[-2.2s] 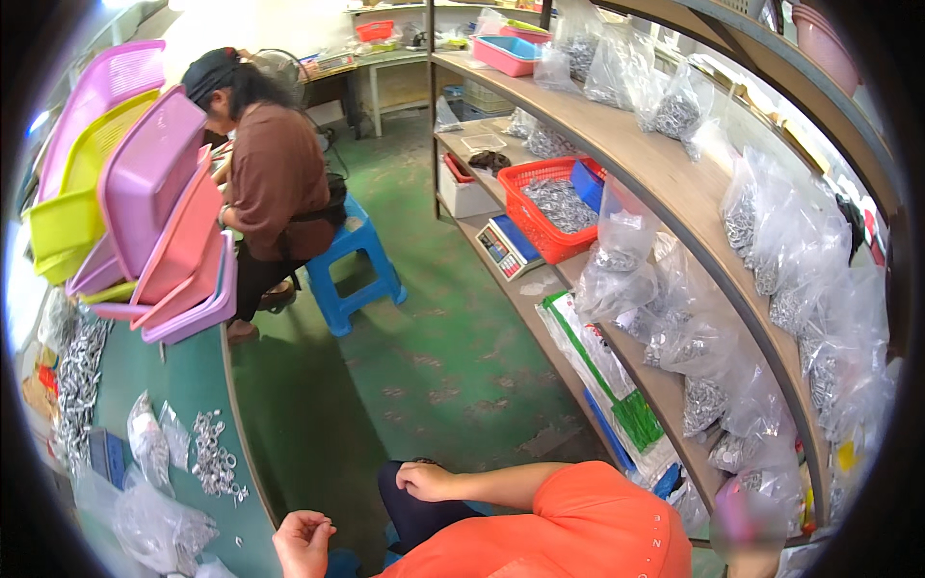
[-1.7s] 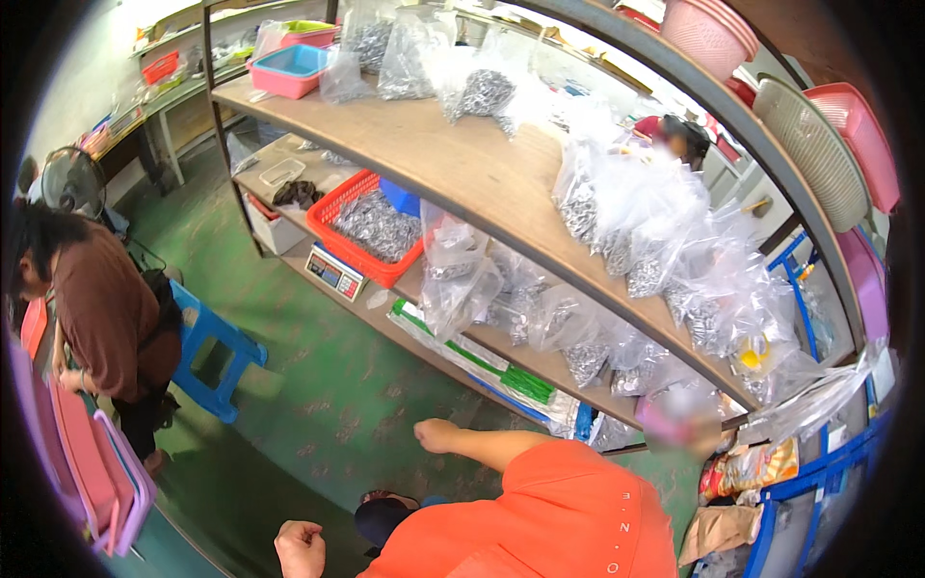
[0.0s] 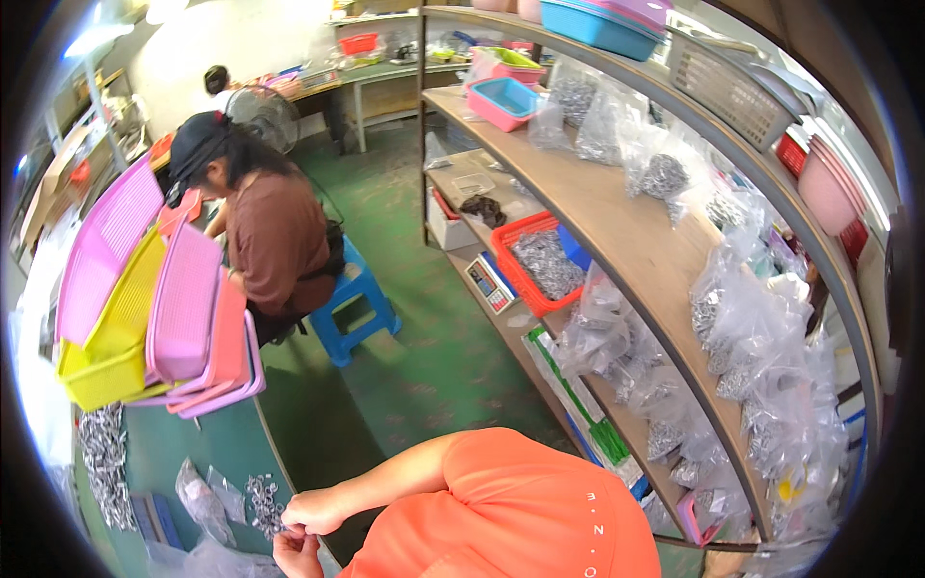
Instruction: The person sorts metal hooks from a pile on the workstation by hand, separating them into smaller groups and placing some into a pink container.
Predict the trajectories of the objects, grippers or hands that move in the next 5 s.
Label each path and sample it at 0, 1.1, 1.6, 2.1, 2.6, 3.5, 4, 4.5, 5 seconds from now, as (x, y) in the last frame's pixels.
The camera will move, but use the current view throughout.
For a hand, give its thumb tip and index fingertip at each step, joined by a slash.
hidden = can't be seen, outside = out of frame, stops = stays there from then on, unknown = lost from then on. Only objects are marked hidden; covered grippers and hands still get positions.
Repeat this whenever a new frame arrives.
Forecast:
left hand: (311, 531)/(304, 533) outside outside outside outside outside outside outside outside
right hand: (314, 530)/(310, 531) outside outside outside outside outside outside outside outside

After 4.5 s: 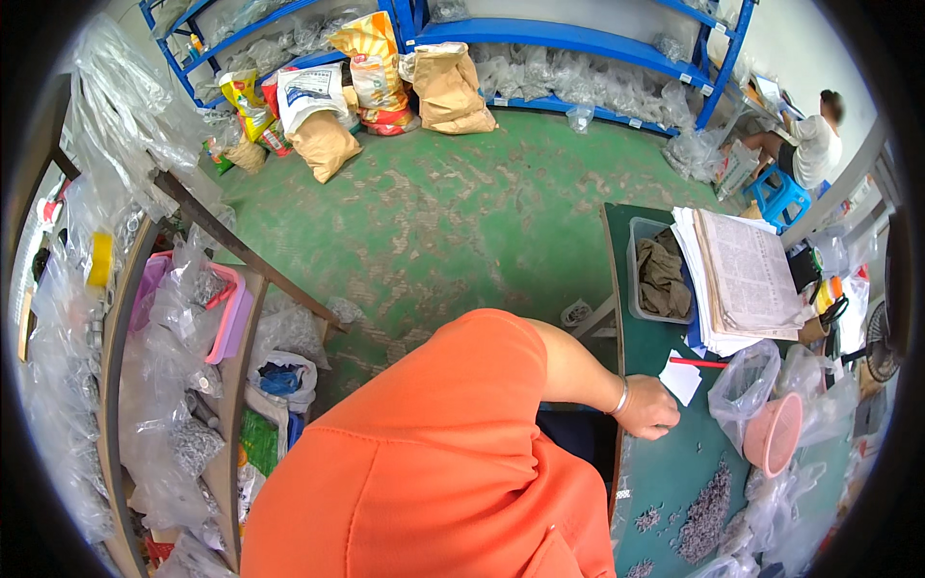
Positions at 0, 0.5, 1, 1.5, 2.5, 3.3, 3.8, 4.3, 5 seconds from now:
left hand: (659, 434)/(658, 423) (685, 548)/(690, 530) outside outside (639, 481)/(642, 480) (638, 503)/(639, 498) (643, 513)/(646, 505) (653, 519)/(653, 515) (653, 510)/(658, 508)
right hand: outside outside outside outside (633, 574)/(643, 577) (643, 542)/(655, 535) (661, 526)/(664, 520) (653, 524)/(662, 524) (655, 533)/(661, 528)

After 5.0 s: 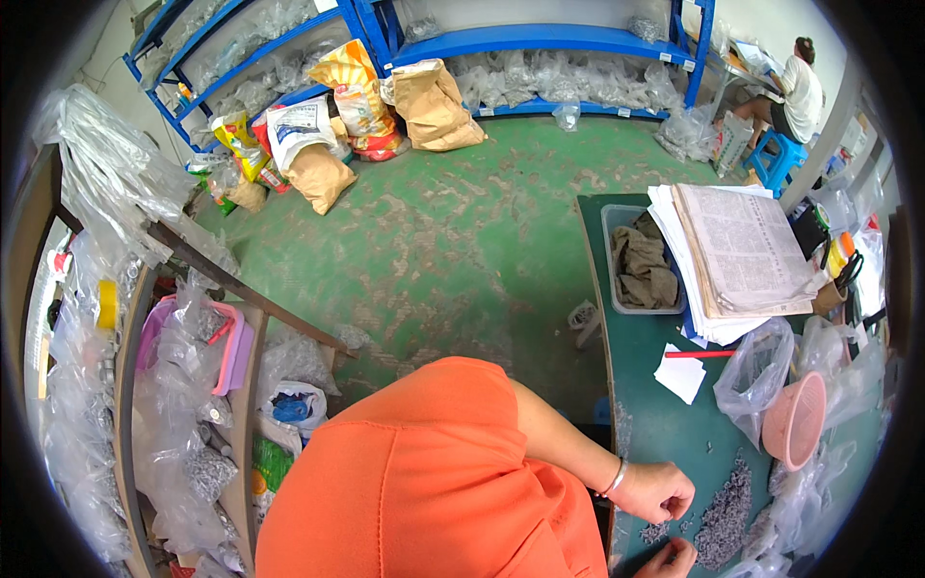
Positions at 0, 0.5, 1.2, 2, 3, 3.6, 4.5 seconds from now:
left hand: (662, 519)/(667, 517) (659, 515)/(662, 511) (654, 518)/(658, 515) (654, 507)/(667, 513) (671, 517)/(679, 516) (658, 513)/(665, 514) (680, 505)/(687, 506)
right hand: (669, 542)/(676, 537) (672, 539)/(676, 537) (663, 543)/(671, 540) (644, 542)/(660, 542) (667, 538)/(679, 535) (670, 530)/(678, 531) (679, 530)/(687, 531)

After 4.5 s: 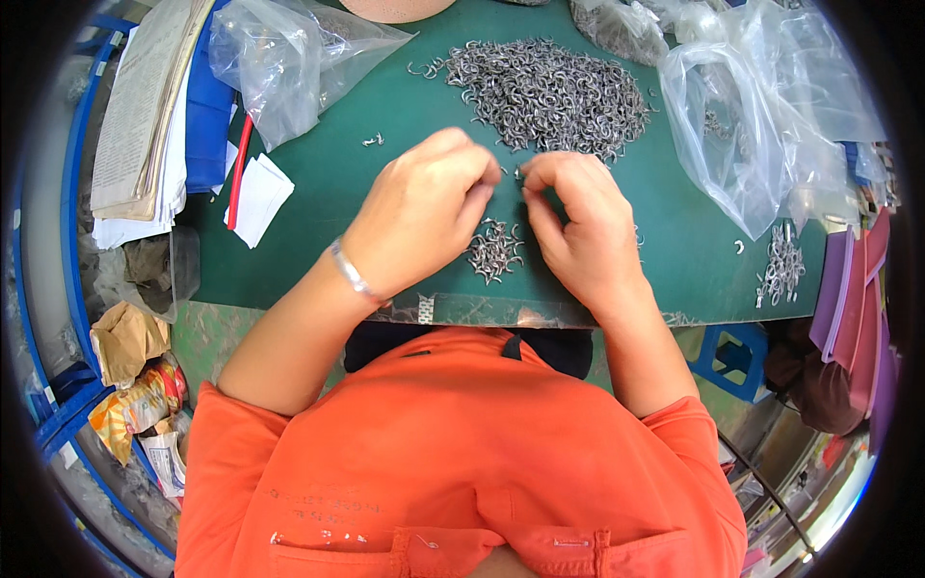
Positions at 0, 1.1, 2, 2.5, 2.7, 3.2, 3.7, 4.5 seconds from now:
small curved metal hook: hidden hidden hidden hidden hidden (545, 189) (550, 199) (518, 221)
left hand: (482, 188)/(488, 178) (549, 197)/(558, 178) (531, 182)/(541, 164) (531, 178)/(531, 170) (540, 186)/(545, 175) (505, 198)/(505, 192) (478, 223)/(480, 216) (507, 224)/(507, 207)
right hand: (531, 193)/(534, 188) (576, 196)/(576, 179) (566, 199)/(570, 182) (571, 204)/(572, 192) (555, 224)/(562, 220) (557, 193)/(560, 178) (558, 210)/(563, 202) (516, 233)/(544, 203)

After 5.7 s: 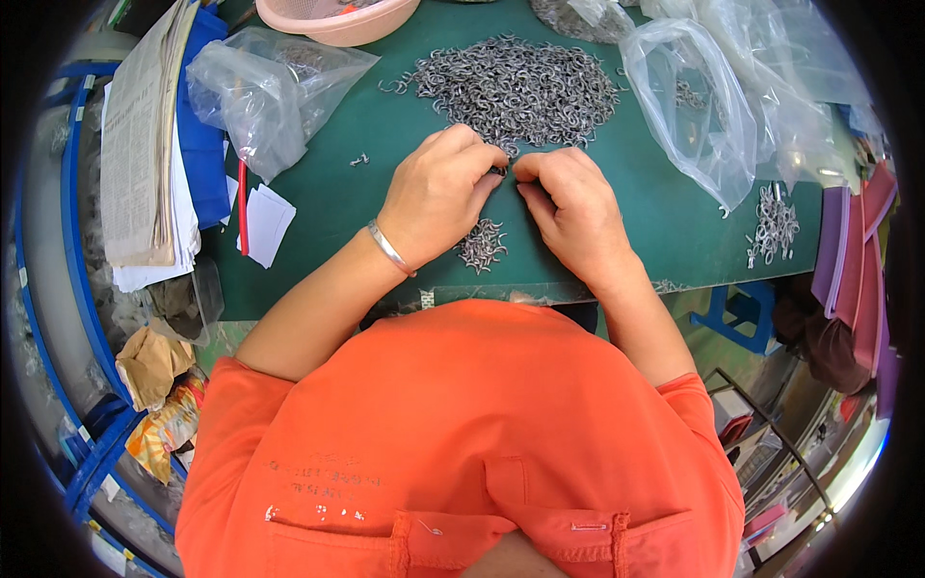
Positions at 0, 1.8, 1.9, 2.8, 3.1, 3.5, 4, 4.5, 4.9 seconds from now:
left hand: (491, 172)/(495, 162) (460, 177)/(467, 165) (462, 176)/(468, 165) (471, 178)/(478, 159) (446, 170)/(453, 153) (440, 173)/(447, 160) (476, 169)/(498, 149) (465, 176)/(485, 156) (465, 177)/(476, 160)
right hand: (526, 187)/(522, 172) (513, 178)/(510, 167) (510, 179)/(505, 167) (527, 190)/(530, 185) (495, 187)/(491, 181) (563, 190)/(556, 182) (592, 194)/(585, 182) (547, 183)/(535, 167) (531, 179)/(531, 168)

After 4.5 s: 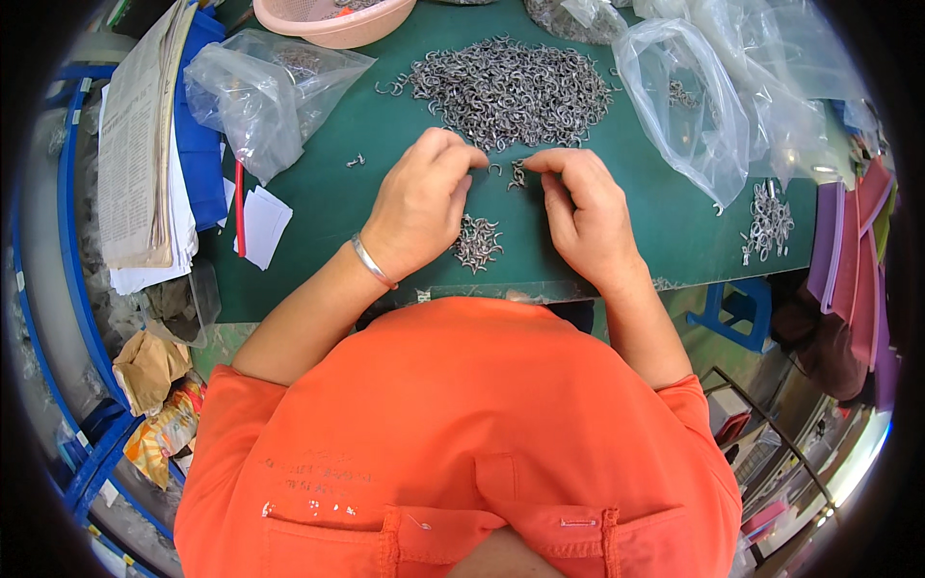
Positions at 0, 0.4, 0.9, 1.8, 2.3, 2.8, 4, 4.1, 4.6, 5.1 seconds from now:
small curved metal hook: hidden hidden hidden (488, 180) (347, 136) (340, 5) hidden hidden hidden hidden
small curved metal hook: hidden hidden hidden (531, 183) (506, 194) hidden hidden hidden hidden hidden
left hand: (461, 176)/(481, 156) (461, 177)/(472, 160) (497, 185)/(498, 176) (477, 179)/(478, 172) (346, 144)/(341, 130) (327, 8)/outside (486, 179)/(496, 165) (489, 183)/(499, 169) (490, 191)/(489, 185) (485, 187)/(487, 179)
right hand: (542, 182)/(530, 167) (526, 178)/(527, 168) (549, 196)/(538, 185) (546, 187)/(547, 177) (518, 193)/(516, 190) (573, 183)/(576, 179) (526, 200)/(524, 193) (514, 219)/(512, 213) (532, 180)/(538, 174) (558, 163)/(559, 159)

